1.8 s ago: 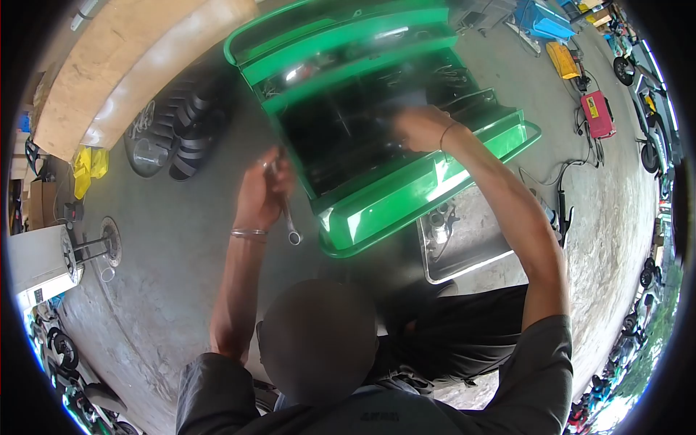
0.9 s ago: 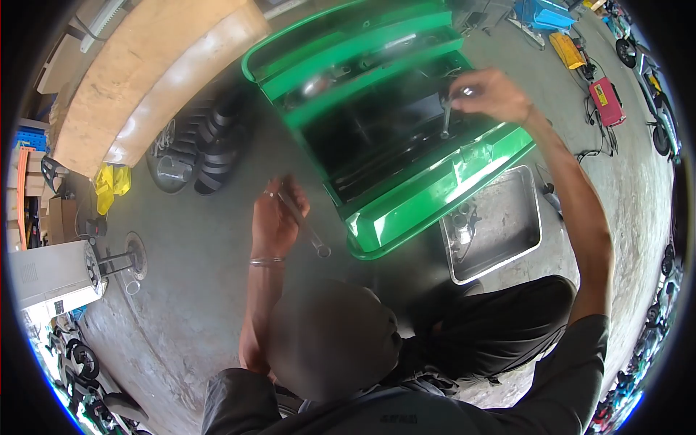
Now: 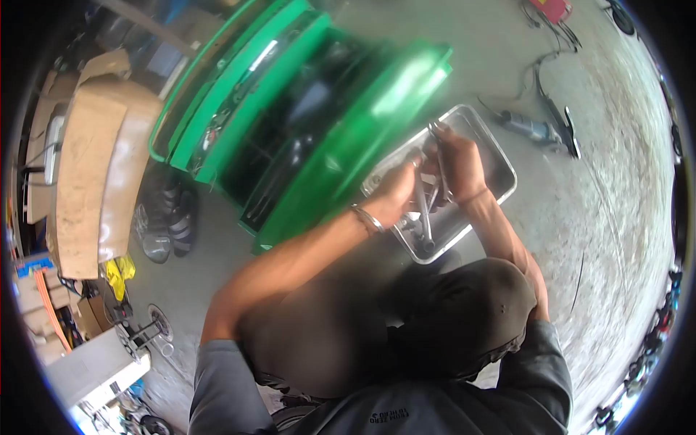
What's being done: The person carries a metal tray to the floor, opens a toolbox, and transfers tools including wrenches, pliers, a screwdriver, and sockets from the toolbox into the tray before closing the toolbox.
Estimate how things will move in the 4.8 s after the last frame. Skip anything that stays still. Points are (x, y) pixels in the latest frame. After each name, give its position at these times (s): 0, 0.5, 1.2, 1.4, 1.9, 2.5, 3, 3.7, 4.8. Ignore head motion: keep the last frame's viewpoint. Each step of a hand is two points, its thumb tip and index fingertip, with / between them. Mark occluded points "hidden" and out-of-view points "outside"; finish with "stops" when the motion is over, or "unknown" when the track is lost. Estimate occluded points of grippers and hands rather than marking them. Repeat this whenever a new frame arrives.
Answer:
long silver combination wrench: (422, 204) (409, 208) (459, 174) stops
short silver wrench: (440, 165) (429, 200) (448, 180) stops
large metal pliers: hidden hidden hidden hidden hidden (308, 57) (382, 14) (469, 156) (451, 155)
left hand: (417, 152)/(436, 169) (446, 174)/(443, 186) (231, 135)/(236, 135) (247, 171)/(245, 169) (243, 202)/(241, 199) (247, 200)/(247, 200) (249, 201)/(250, 202) (235, 187)/(234, 184) (227, 174)/(222, 178)
right hand: (440, 131)/(429, 127) (451, 171)/(426, 178) (438, 77)/(442, 73) (374, 44)/(376, 34) (349, 60)/(330, 48) (343, 47)/(327, 40) (434, 38)/(437, 12) (480, 183)/(484, 176) (455, 125)/(455, 113)

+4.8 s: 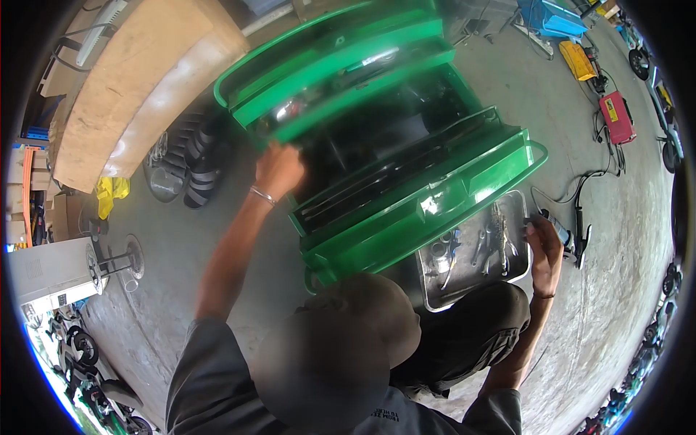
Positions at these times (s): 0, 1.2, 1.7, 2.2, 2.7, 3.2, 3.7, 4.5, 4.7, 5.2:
black-handled pliers: hidden (548, 242) (523, 261) hidden hidden hidden hidden hidden hidden hidden
left hand: (298, 158)/(287, 158) (326, 166)/(325, 157) (325, 159)/(318, 152) (296, 165)/(296, 147) (303, 168)/(299, 155) (283, 173)/(283, 157) (317, 188)/(319, 168) (336, 163)/(323, 145) (376, 145)/(368, 123) (385, 138)/(384, 129)
right hand: (530, 231)/(531, 218) (566, 230)/(560, 213) (532, 238)/(532, 241) (515, 191)/(521, 179) (499, 199)/(499, 184) (490, 191)/(491, 179) (491, 170)/(481, 169) (520, 212)/(525, 204) (520, 156)/(539, 167) (515, 160)/(536, 169)

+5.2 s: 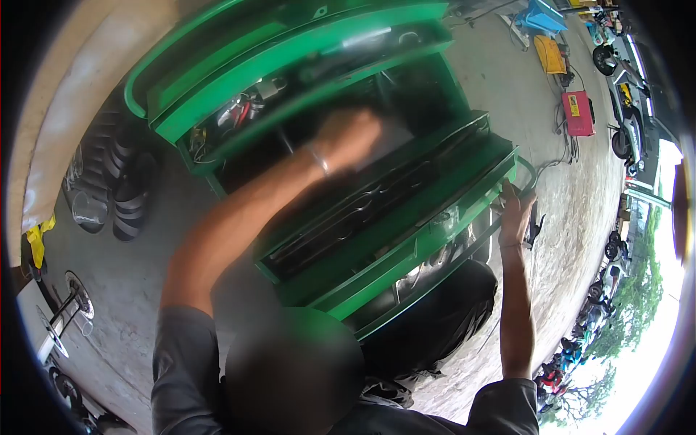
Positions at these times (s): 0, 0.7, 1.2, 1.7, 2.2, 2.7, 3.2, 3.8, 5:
green-handled screwdriver: hidden hidden hidden hidden hidden (386, 60) (324, 98) (389, 158) (487, 256)
white paper sheet: (391, 136) (394, 133) (416, 97) (403, 86) stops
left hand: (363, 146)/(361, 133) (367, 146)/(374, 136) (386, 115)/(392, 99) (376, 112)/(377, 106) (394, 141)/(390, 142) (411, 66)/(407, 67) (352, 79)/(358, 67) (420, 149)/(425, 75) (376, 322)/(375, 305)
right hand: (506, 182)/(520, 187) (507, 182)/(521, 183) (507, 182)/(522, 183) (507, 182)/(518, 180) (507, 184)/(521, 181) (505, 185)/(514, 182) (505, 185)/(513, 186) (504, 182)/(523, 185) (472, 262)/(465, 262)

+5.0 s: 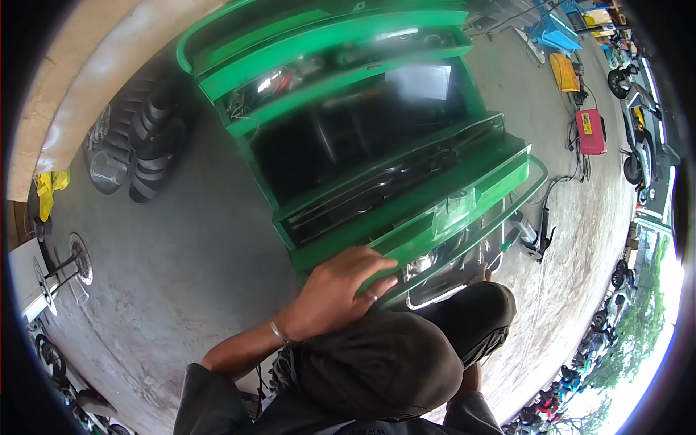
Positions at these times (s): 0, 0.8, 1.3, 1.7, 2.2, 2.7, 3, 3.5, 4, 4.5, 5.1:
green-handled screwdriver: (500, 252) (484, 248) (474, 245) stops
T-handle socket wrench: hidden hidden hidden hidden hidden hidden hidden (353, 51) (592, 255) (523, 259) (446, 268)
left hand: (393, 285)/(394, 267) (289, 176)/(285, 160) (372, 127)/(378, 117) (340, 136)/(342, 128) (357, 132)/(350, 126) (390, 122)/(394, 113) (388, 121)/(393, 115) (392, 76)/(389, 70) (574, 202)/(575, 182) (538, 235)/(540, 213) (369, 114)/(369, 107)
right hand: (484, 262)/(477, 263) (530, 165)/(540, 160) (521, 163)/(532, 157) (520, 167)/(532, 159) (523, 166)/(536, 160) (527, 169)/(537, 166) (526, 171)/(533, 167) (526, 173)/(533, 169) (624, 243)/(623, 218) (496, 244)/(492, 241) (513, 215)/(527, 199)

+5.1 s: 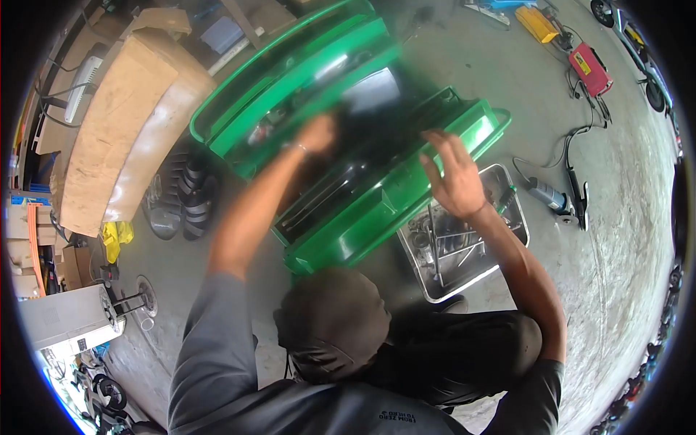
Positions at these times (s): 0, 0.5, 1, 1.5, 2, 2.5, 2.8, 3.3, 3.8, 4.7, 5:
left hand: (331, 135)/(332, 129) (318, 164)/(327, 150) (324, 150)/(330, 145) (321, 164)/(326, 154) (315, 163)/(323, 150) (315, 154)/(316, 144) (323, 152)/(317, 156) (334, 142)/(327, 148) (336, 138)/(326, 144) (334, 135)/(334, 145) (329, 132)/(330, 144)
right hand: (440, 159)/(442, 137) (424, 158)/(418, 145) (422, 158)/(417, 145) (430, 163)/(422, 145) (430, 167)/(427, 147) (434, 174)/(432, 150) (435, 176)/(434, 155) (436, 174)/(435, 155) (436, 173)/(435, 157) (430, 162)/(422, 147) (430, 162)/(423, 147)

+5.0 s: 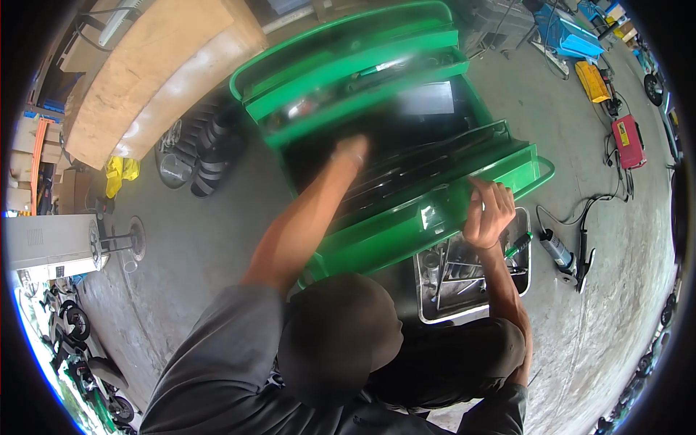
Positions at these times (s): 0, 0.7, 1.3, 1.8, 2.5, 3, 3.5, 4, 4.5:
left hand: (375, 128)/(373, 141) (366, 145)/(366, 146) (369, 148)/(368, 145) (371, 149)/(365, 145) (564, 187)/(564, 135) (353, 142)/(354, 121) (283, 178)/(281, 168) (343, 184)/(348, 165) (341, 160)/(340, 146)
right hand: (476, 195)/(474, 179) (483, 195)/(479, 175) (484, 196)/(480, 176) (478, 195)/(475, 180) (507, 213)/(545, 179) (511, 281)/(512, 273) (551, 211)/(555, 205) (524, 170)/(539, 159) (523, 172)/(537, 159)

